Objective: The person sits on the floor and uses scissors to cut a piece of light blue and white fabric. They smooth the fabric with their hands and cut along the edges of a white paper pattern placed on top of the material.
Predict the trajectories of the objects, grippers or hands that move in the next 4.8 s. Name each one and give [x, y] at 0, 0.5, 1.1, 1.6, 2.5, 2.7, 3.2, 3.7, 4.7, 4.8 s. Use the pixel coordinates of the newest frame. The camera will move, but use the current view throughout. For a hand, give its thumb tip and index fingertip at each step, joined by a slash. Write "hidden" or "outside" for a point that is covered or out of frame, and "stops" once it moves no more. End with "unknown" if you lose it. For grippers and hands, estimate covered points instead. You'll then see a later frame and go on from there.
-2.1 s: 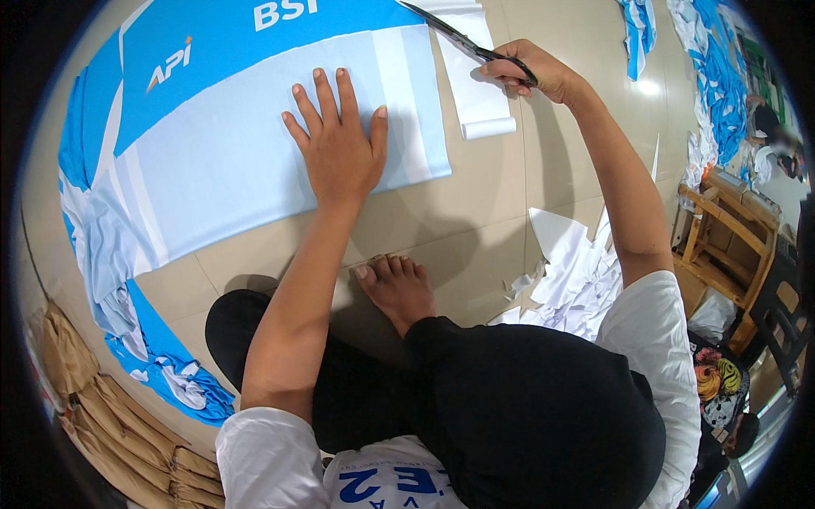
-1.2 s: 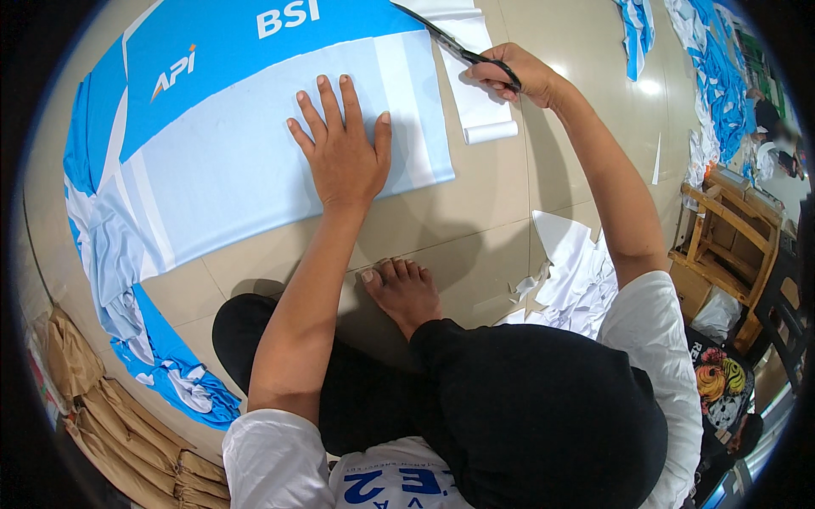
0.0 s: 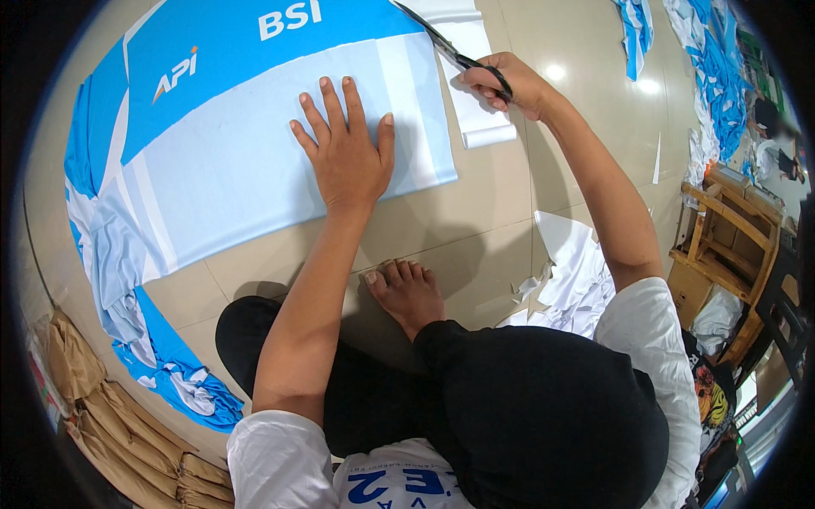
black scissors: [456, 56] [450, 51] [447, 57] [438, 53] [430, 51] [429, 52] [419, 40] [416, 40] [405, 29] [405, 28]
right hand: [461, 79]/[486, 91] [453, 73]/[474, 84] [449, 80]/[472, 90] [435, 76]/[455, 88] [424, 75]/[446, 87] [422, 75]/[445, 87] [408, 60]/[432, 73] [406, 62]/[428, 73] [391, 46]/[409, 58] [391, 47]/[409, 59]

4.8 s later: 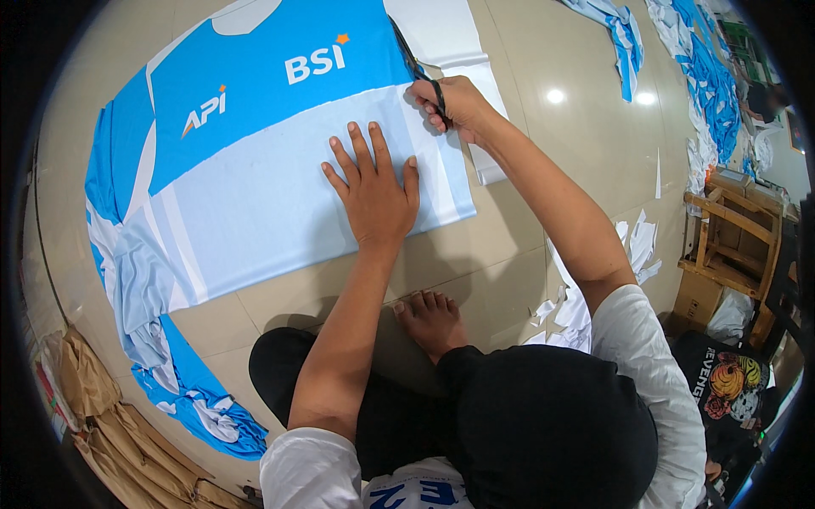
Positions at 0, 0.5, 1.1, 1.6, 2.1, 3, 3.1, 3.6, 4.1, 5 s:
black scissors: [420, 74] [418, 75] [410, 64] [408, 64] [403, 52] [395, 43] [395, 41] [393, 42] [392, 40] [389, 30]
right hand: [409, 92]/[425, 103] [407, 93]/[424, 104] [397, 81]/[412, 90] [395, 82]/[410, 90] [387, 68]/[404, 79] [378, 57]/[393, 68] [378, 56]/[391, 65] [377, 56]/[390, 66] [374, 57]/[387, 64] [371, 42]/[383, 50]

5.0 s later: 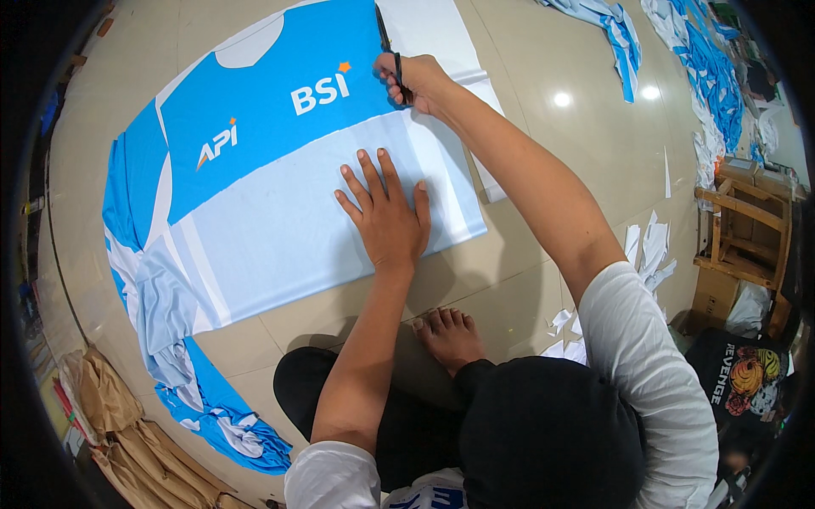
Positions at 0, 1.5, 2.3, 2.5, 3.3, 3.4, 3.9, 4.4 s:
black scissors: [390, 53] [383, 26] [406, 9] [407, 12] [594, 266] [575, 244] [585, 285] [573, 296]
white fabric offcut strip: [458, 69] [458, 69] [458, 69] [464, 108] [615, 254] hidden hidden hidden
right hand: [374, 67]/[386, 74] [365, 38]/[377, 47] [375, 16]/[388, 22] [408, 46]/[434, 50] [585, 288]/[592, 297] [571, 271]/[579, 279] [434, 318]/[438, 294] [430, 317]/[434, 305]

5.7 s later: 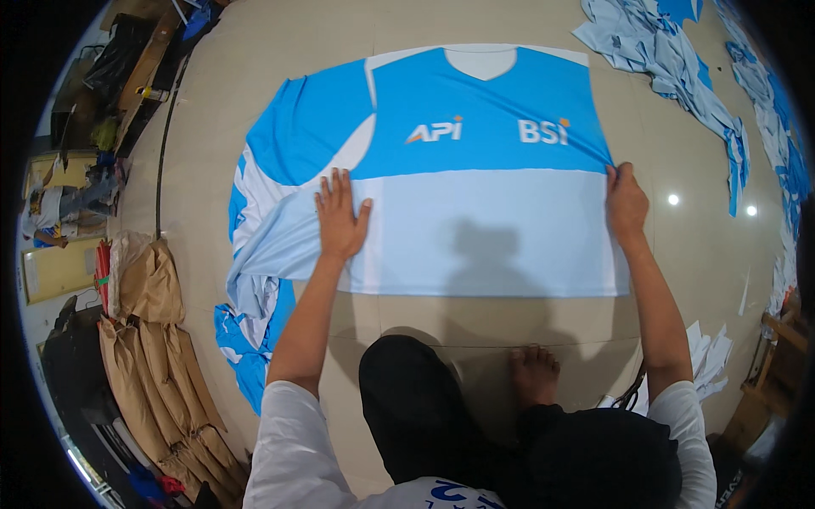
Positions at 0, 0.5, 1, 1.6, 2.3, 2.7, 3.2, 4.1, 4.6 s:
blue and white printed jersey fabric: [407, 191] [499, 209] [494, 217] [487, 215] [484, 221] stops
left hand: [369, 200]/[344, 170] [496, 226]/[466, 188] [440, 206]/[424, 171] [404, 205]/[396, 167] [352, 239]/[344, 210] [336, 243]/[332, 214] [335, 237]/[334, 220] [334, 245]/[327, 244] [337, 229]/[334, 230]
right hand: [610, 168]/[621, 177] [691, 208]/[697, 217] [670, 199]/[681, 184] [582, 230]/[589, 196] [530, 283]/[549, 249] [532, 283]/[557, 252] [529, 263]/[549, 231] [513, 260]/[537, 227] [482, 307]/[504, 271]

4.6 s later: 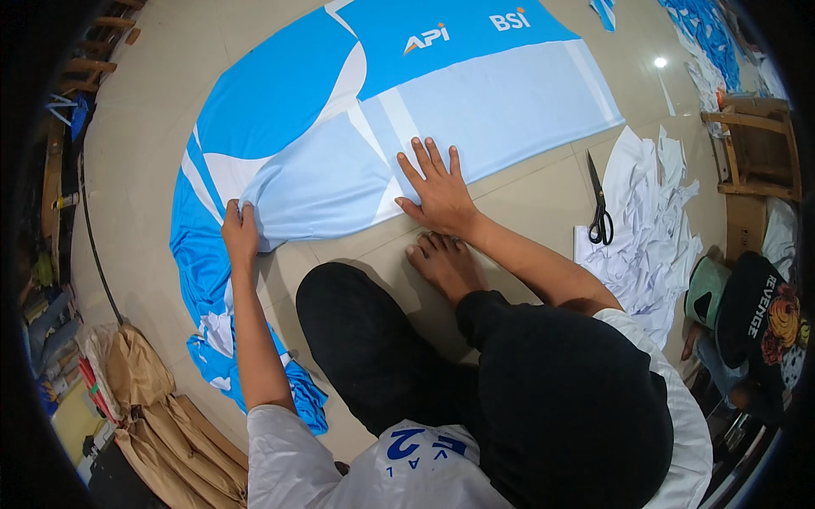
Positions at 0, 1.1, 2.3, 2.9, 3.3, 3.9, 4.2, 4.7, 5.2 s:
black scissors: [600, 201] [600, 201] [600, 201] [596, 194] [594, 191] [596, 211] [585, 253] [464, 268] [443, 255]
left hand: [247, 202]/[247, 206] [353, 175]/[337, 139] [312, 127]/[289, 105] [356, 161]/[332, 130] [350, 161]/[327, 130] [363, 141]/[343, 109] [373, 164]/[350, 138] [367, 165]/[340, 140] [368, 154]/[344, 126]
right hand: [401, 200]/[402, 155] [401, 207]/[404, 160] [400, 208]/[404, 161] [575, 210]/[582, 201] [591, 217]/[598, 205] [588, 232]/[591, 234] [554, 271]/[559, 270] [463, 279]/[479, 295] [445, 275]/[462, 289]

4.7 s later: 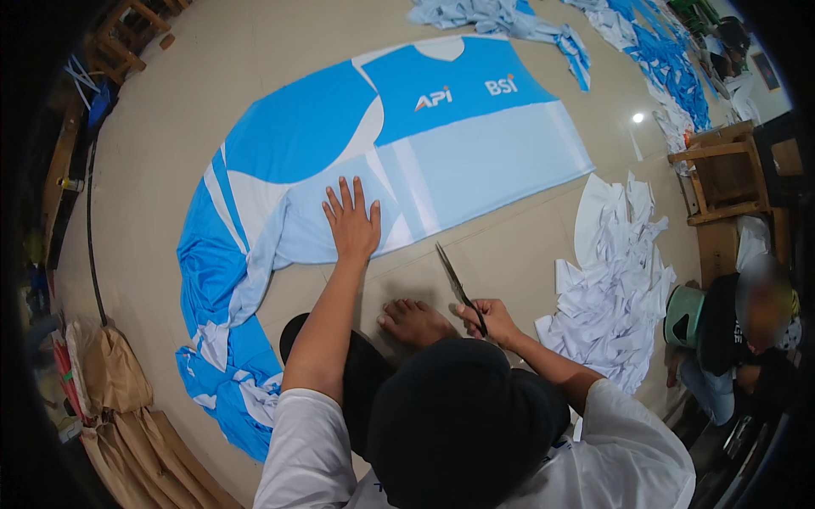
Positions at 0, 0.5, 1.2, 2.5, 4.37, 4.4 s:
black scissors: [460, 290] [441, 280] [440, 279] [432, 283] [428, 271] [428, 271]
left hand: [375, 202]/[354, 177] [377, 192]/[359, 166] [384, 175]/[366, 148] [360, 185]/[335, 160] unknown
right hand: [457, 305]/[470, 322] [441, 301]/[456, 316] [438, 303]/[451, 316] [431, 304]/[440, 317] [427, 294]/[442, 310] [427, 294]/[442, 310]

